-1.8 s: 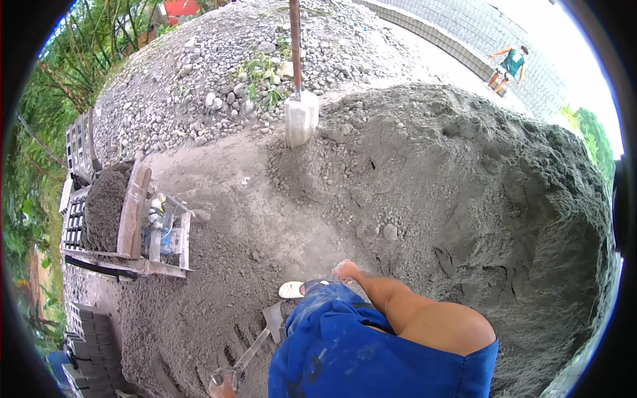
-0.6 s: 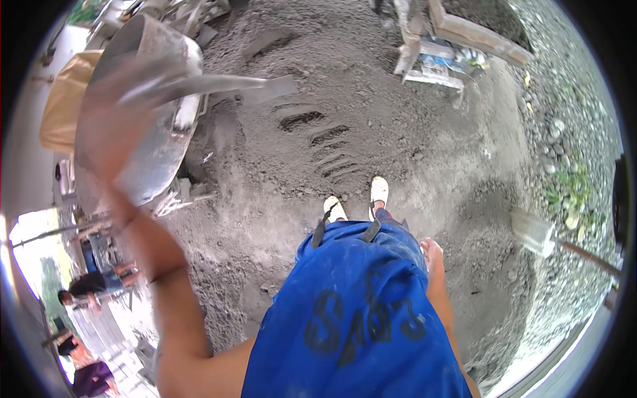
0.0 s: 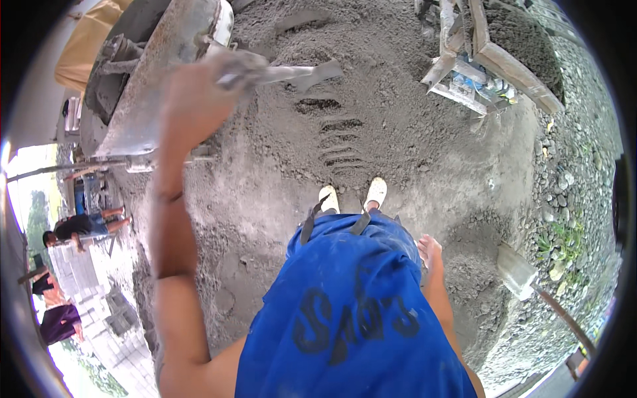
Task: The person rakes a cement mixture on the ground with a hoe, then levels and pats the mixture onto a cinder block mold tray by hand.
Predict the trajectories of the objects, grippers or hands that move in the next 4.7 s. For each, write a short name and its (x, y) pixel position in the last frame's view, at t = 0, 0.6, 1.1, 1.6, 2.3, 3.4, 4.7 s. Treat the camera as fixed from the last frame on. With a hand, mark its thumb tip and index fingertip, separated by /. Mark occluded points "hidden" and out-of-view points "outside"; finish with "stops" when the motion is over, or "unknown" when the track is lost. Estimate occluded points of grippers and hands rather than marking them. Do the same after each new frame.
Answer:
metal hoe with D-shaped handle and flat blade: (281, 74) (348, 115) (360, 115) (371, 120) (378, 151) (357, 173) (257, 11)
left hand: (245, 86)/(248, 71) (355, 164)/(350, 168) (367, 182)/(361, 180) (379, 190)/(371, 191) (380, 224)/(373, 224) (356, 232)/(351, 233) outside
right hand: (425, 236)/(423, 236) (354, 146)/(352, 146) (372, 153)/(369, 158) (383, 158)/(379, 166) (375, 209)/(378, 215) (347, 215)/(352, 220) outside

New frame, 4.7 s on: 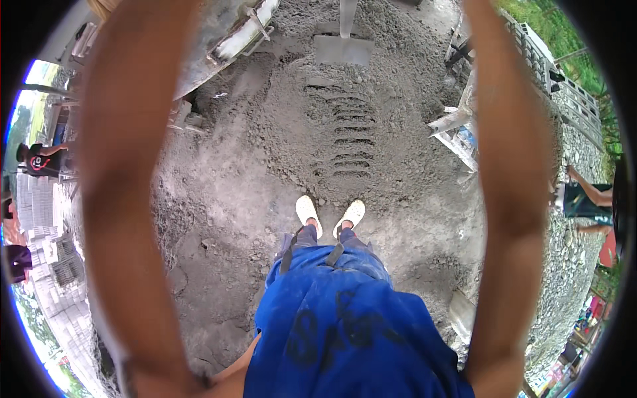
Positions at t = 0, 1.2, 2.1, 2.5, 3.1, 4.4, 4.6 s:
metal hoe with D-shaped handle and flat blade: (347, 15) (351, 87) (354, 113) (352, 120) (345, 138) (338, 176) (337, 183)
left hand: outside (360, 135)/(354, 135) (362, 172)/(358, 170) (364, 175)/(359, 173) (356, 204)/(351, 204) (350, 241)/(343, 239) (345, 246)/(339, 244)
right hand: outside (380, 107)/(373, 118) (385, 148)/(377, 157) (385, 148)/(378, 160) (374, 178)/(366, 186) (363, 217)/(360, 225) (359, 221)/(355, 227)

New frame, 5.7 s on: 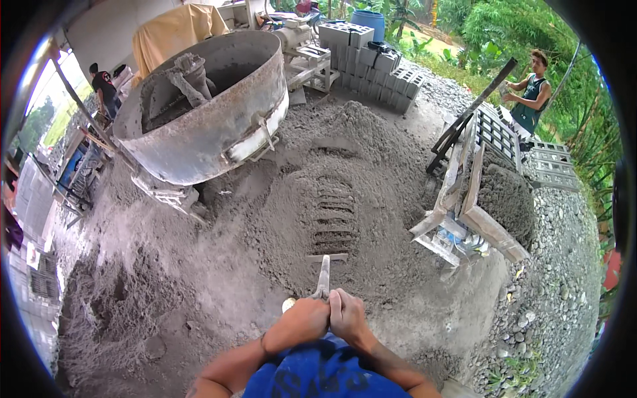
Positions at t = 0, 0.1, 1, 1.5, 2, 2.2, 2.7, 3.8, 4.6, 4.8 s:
metal hoe with D-shaped handle and flat blade: (323, 278) (324, 276) (321, 274) (248, 177) (249, 121) (261, 160) (241, 181) (272, 242) (277, 259) (278, 266)
left hand: (325, 319)/(320, 318) (325, 311)/(320, 311) (326, 303)/(321, 302) (256, 121)/(258, 104) (231, 102)/(226, 91) (253, 170)/(250, 170) (229, 224)/(226, 223) (268, 283)/(265, 278) (282, 310)/(281, 303) (282, 312)/(278, 305)
right hand: (333, 290)/(331, 300) (330, 284)/(329, 293) (331, 276)/(332, 285) (246, 84)/(255, 82) unknown

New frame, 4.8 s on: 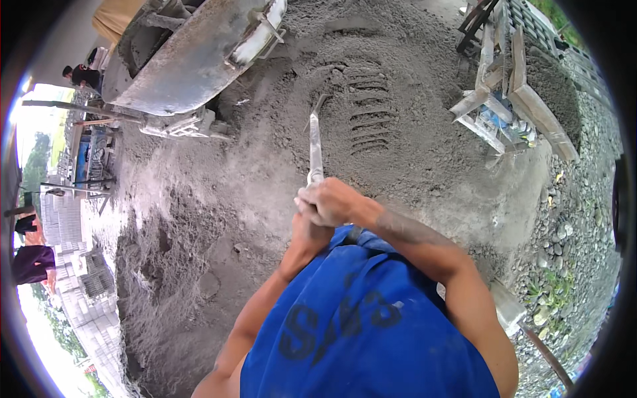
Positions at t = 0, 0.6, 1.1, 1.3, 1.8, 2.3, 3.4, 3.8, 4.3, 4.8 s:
metal hoe with D-shaped handle and flat blade: (316, 151) (317, 169) (315, 175) (321, 175) (327, 197) (350, 222) (412, 204) (539, 55) (456, 60) (474, 86)
left hand: (330, 207)/(324, 200) (336, 224)/(333, 217) (328, 227)/(327, 217) (329, 226)/(326, 217) (348, 249)/(345, 236) (357, 276)/(356, 273) (392, 160)/(373, 149) unknown
right hand: (300, 205)/(309, 204) (308, 215)/(318, 215) (295, 222)/(302, 221) (302, 227)/(307, 223) (321, 239)/(330, 238) (353, 262)/(358, 265) (416, 115)/(409, 127) unknown

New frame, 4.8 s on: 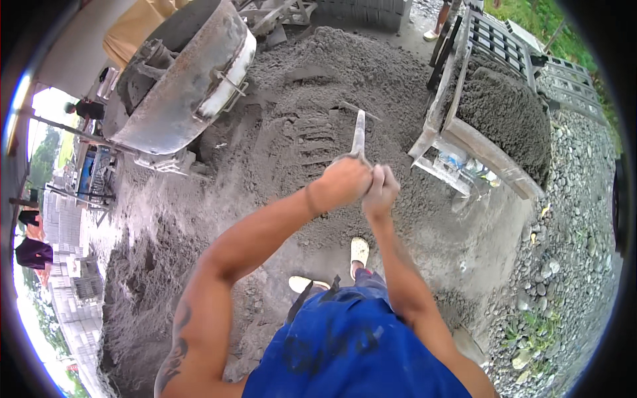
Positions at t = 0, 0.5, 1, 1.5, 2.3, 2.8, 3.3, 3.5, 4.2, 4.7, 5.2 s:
metal hoe with D-shaped handle and flat blade: (358, 137) (347, 142) (350, 149) (342, 159) (350, 177) (345, 193) (344, 211) (348, 216) (334, 246) (328, 274) (310, 304)
left hand: (357, 188)/(355, 186) (329, 198)/(331, 197) (321, 217)/(300, 195) (311, 211)/(306, 205) (315, 230)/(309, 223) (311, 255)/(301, 247) (313, 271)/(302, 264) (321, 274)/(312, 270) (307, 280)/(298, 277) (312, 301)/(303, 296) (294, 319)/(283, 312)
right hand: (379, 167)/(373, 181) (367, 153)/(370, 154) (332, 168)/(333, 170) (327, 177)/(329, 180) (331, 196)/(334, 201) (326, 210)/(332, 214) (330, 226)/(338, 229) (332, 236)/(345, 236) (317, 262)/(320, 266) (320, 282)/(318, 290) (308, 307)/(304, 315)

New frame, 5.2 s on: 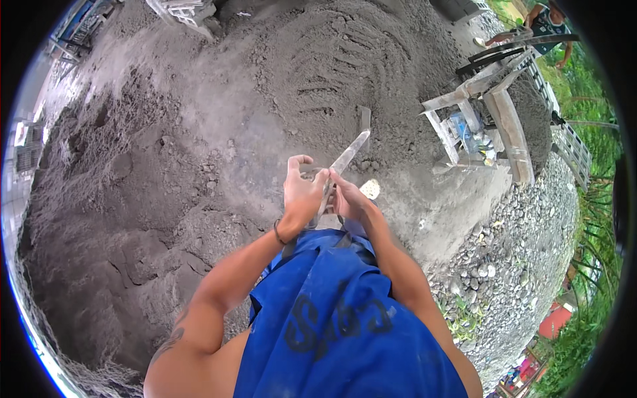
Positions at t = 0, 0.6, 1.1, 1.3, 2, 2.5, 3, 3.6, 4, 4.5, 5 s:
metal hoe with D-shaped handle and flat blade: (343, 160) (328, 171) (316, 170) (298, 174) hidden hidden (207, 225) (203, 209) (209, 202) (218, 202) (218, 208)
left hand: (323, 170)/(309, 160) (313, 176)/(301, 161) (296, 166)/(290, 140) (272, 173)/(267, 141) (230, 213)/(212, 207) (220, 225)/(202, 217) (170, 218)/(166, 221) (149, 196)/(150, 202) (158, 176)/(158, 184) (172, 178)/(171, 183) (174, 186)/(172, 189)
right hand: (333, 167)/(318, 180) (400, 221)/(396, 226) (398, 230)/(391, 231) (398, 234)/(393, 236) (372, 154)/(369, 154) (351, 134)/(346, 122) (379, 194)/(378, 192) (379, 249)/(373, 249) (379, 247)/(375, 245) (378, 245)/(375, 242) (382, 244)/(378, 241)

